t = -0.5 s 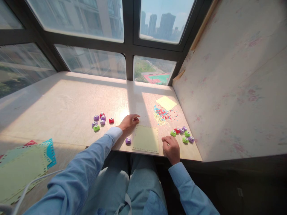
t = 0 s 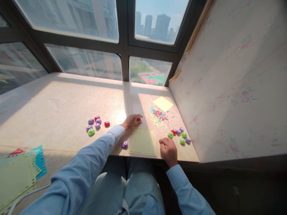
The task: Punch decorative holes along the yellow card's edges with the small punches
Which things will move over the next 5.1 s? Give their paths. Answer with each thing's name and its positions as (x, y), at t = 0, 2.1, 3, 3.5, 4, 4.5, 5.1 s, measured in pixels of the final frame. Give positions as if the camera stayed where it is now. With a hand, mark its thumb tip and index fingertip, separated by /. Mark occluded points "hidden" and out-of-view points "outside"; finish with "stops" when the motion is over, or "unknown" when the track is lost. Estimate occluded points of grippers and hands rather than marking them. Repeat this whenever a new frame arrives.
small purple craft punch: (125, 145) (129, 140) (129, 139) (129, 139) (130, 139) stops
left hand: (140, 122)/(143, 118) (131, 143)/(130, 138) (127, 142)/(129, 137) (127, 141)/(129, 137) (128, 142)/(130, 137) (128, 140)/(130, 137) (130, 141)/(131, 140)
right hand: (164, 143)/(159, 143) (157, 145)/(158, 135) (154, 139)/(153, 143) (153, 140)/(153, 142) (153, 140)/(153, 142) (155, 140)/(155, 136) (146, 145)/(144, 139)

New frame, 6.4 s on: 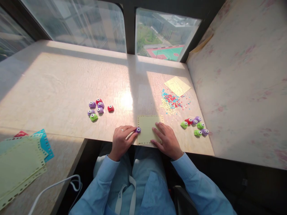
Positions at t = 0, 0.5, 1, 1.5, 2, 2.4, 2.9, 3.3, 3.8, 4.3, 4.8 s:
left hand: (137, 132)/(138, 129) (137, 133)/(138, 131) (137, 132)/(138, 131) (137, 132)/(137, 130) (137, 133)/(137, 130) (137, 133)/(137, 129) (127, 126)/(127, 124) (133, 125)/(128, 133) (140, 125)/(131, 133) (142, 127)/(130, 134) (143, 126)/(130, 134)
right hand: (152, 141)/(152, 129) (152, 141)/(152, 128) (152, 141)/(152, 128) (153, 140)/(154, 127) (155, 138)/(155, 126) (157, 137)/(158, 126) (163, 132)/(163, 125) (172, 127)/(171, 125) stops

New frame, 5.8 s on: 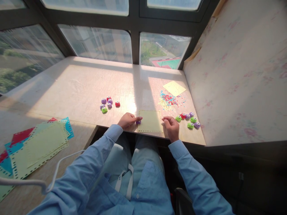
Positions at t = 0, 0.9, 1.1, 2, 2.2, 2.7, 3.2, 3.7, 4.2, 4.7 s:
small purple craft punch: (138, 122) (139, 122) (139, 122) (133, 117) (131, 116) (132, 114) (154, 128) (166, 129) (166, 123) (166, 122)
left hand: (143, 118)/(132, 122) (142, 119)/(138, 123) (143, 119)/(138, 123) (136, 122)/(133, 117) (132, 118)/(133, 115) (135, 116)/(133, 115) (157, 130)/(154, 128) (159, 131)/(160, 127) (159, 130)/(156, 123) (159, 130)/(156, 123)
right hand: (165, 120)/(164, 119) (163, 121)/(161, 120) (163, 121)/(160, 120) (161, 122)/(159, 120) (161, 122)/(159, 120) (164, 122)/(162, 120) (157, 132)/(156, 129) (163, 129)/(165, 126) (165, 123)/(165, 121) (165, 122)/(164, 119)

